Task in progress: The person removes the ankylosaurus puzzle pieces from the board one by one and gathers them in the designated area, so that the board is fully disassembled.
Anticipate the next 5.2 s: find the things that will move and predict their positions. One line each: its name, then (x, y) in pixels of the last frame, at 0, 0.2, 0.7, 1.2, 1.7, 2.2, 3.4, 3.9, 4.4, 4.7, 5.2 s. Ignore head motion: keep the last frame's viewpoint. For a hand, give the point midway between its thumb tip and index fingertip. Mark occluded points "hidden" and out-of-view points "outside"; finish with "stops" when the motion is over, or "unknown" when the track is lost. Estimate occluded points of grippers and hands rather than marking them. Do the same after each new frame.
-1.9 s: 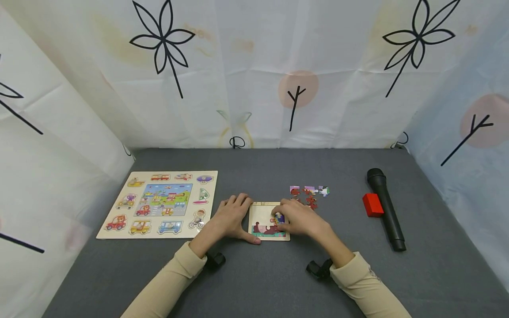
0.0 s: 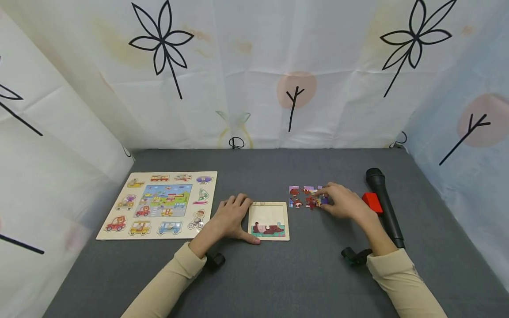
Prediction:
right hand: (317, 204) (322, 203) (321, 204) (320, 204) (304, 200) (280, 207) (256, 236) stops

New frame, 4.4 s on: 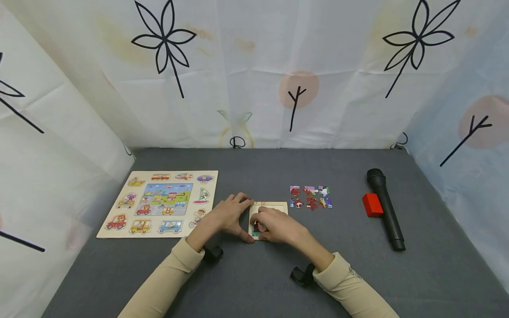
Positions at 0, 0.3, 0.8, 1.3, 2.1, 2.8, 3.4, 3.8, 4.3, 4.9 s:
teal corner jigsaw piece with dinosaur forelegs: (257, 230) (256, 230) (256, 230) (266, 220) (295, 212) stops
right hand: (254, 236) (254, 235) (256, 236) (265, 223) (291, 215) (295, 215) (293, 218) (293, 215) (279, 218) (263, 235)

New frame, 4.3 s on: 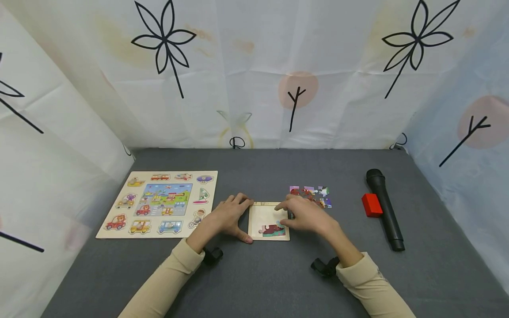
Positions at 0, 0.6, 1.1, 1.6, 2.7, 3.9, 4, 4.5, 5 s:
dark red dinosaur belly jigsaw piece: (269, 231) (268, 230) (268, 230) (267, 229) (267, 229) (313, 216) stops
right hand: (278, 219) (263, 235) (265, 239) (263, 237) (265, 236) (307, 220) stops

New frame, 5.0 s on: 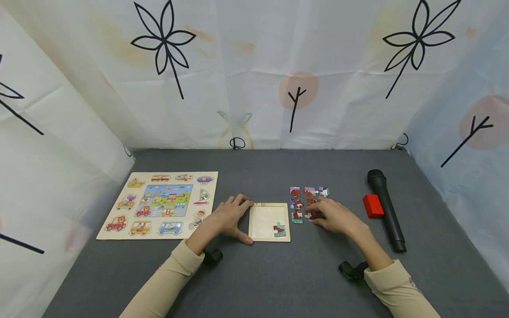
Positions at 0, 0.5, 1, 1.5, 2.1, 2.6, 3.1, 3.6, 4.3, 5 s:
teal corner jigsaw piece with red patch: (280, 231) (280, 231) (280, 231) (280, 231) (280, 231) (280, 230) (301, 220) (326, 216) stops
right hand: (309, 218) (304, 216) (284, 223) (274, 233) (276, 238) (277, 235) (296, 224) (321, 222) (326, 220) (327, 222)

